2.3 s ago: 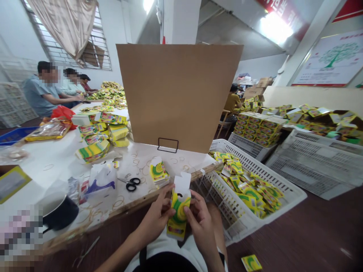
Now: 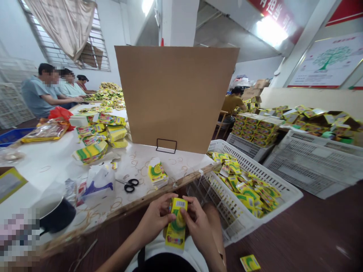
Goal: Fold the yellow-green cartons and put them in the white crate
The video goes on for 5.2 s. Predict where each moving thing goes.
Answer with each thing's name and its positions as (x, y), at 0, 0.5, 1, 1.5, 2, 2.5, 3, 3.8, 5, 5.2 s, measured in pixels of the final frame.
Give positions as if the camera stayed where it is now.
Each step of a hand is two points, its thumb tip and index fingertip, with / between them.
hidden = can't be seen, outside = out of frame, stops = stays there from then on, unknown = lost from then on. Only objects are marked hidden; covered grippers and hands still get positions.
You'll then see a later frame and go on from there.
yellow-green carton: (157, 172) (157, 170) (158, 173) (180, 196) (175, 200) (175, 203) (174, 203) (177, 213) (180, 220) (178, 220)
left hand: (180, 218)/(180, 196) (163, 182)/(163, 173) (162, 183)/(167, 184) (172, 201)/(174, 193) (173, 200)/(182, 195) (176, 203)/(182, 196) (175, 201)/(178, 197) (176, 215)/(176, 197) (176, 217)/(179, 195) (175, 217)/(180, 196)
right hand: (182, 209)/(182, 200) (206, 200)/(207, 198) (193, 201)/(187, 201) (186, 205)/(183, 203) (181, 208)/(183, 206) (183, 206)/(181, 207) (180, 208)/(179, 213) (184, 209)/(184, 194) (189, 205)/(185, 199) (182, 210)/(183, 198)

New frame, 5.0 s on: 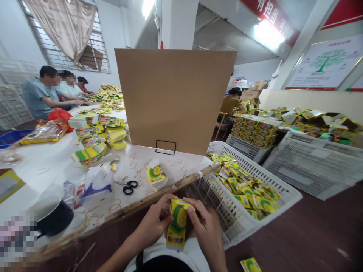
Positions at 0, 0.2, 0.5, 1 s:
right hand: (188, 207)/(183, 201) (180, 212)/(182, 200) (182, 211)/(185, 202) (181, 215)/(184, 204)

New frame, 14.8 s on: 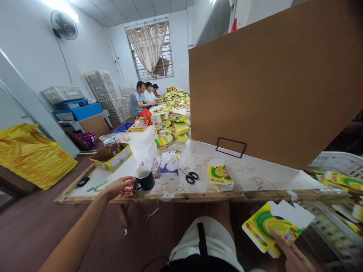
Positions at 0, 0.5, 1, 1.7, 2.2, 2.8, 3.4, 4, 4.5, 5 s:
yellow-green carton: hidden hidden hidden (235, 223) (235, 223) (242, 227) (241, 225) (247, 225) (247, 241) (242, 235)
left hand: (137, 179)/(138, 180) (130, 170)/(133, 172) (157, 175)/(159, 171) (238, 219)/(246, 218) (240, 219)/(243, 222) (247, 219)/(254, 235) (249, 218)/(255, 228) (246, 228)/(239, 197) (249, 237)/(247, 208) (246, 233)/(251, 214)

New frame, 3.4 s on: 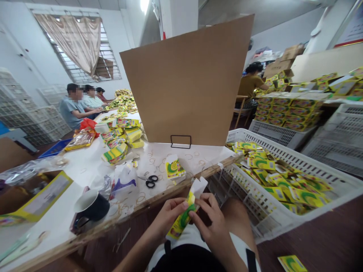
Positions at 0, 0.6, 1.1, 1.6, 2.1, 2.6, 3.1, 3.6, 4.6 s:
yellow-green carton: (187, 211) (191, 208) (191, 223) (190, 219) (196, 222) hidden hidden hidden hidden
yellow-green carton: (174, 167) (174, 167) (174, 167) (174, 167) (174, 167) (173, 167) (205, 192) (192, 212) (194, 208)
left hand: (190, 202)/(197, 207) (190, 212)/(184, 187) (191, 219)/(190, 194) (191, 216)/(193, 197) (197, 213)/(197, 196) (176, 173)/(175, 170) (197, 221)/(202, 208) (194, 208)/(198, 200) (191, 212)/(187, 188)
right hand: (193, 211)/(192, 199) (200, 206)/(200, 193) (204, 204)/(200, 194) (197, 208)/(196, 198) (202, 205)/(198, 197) (226, 194)/(225, 190) (206, 199)/(204, 200) (197, 210)/(193, 197) (202, 203)/(204, 193)

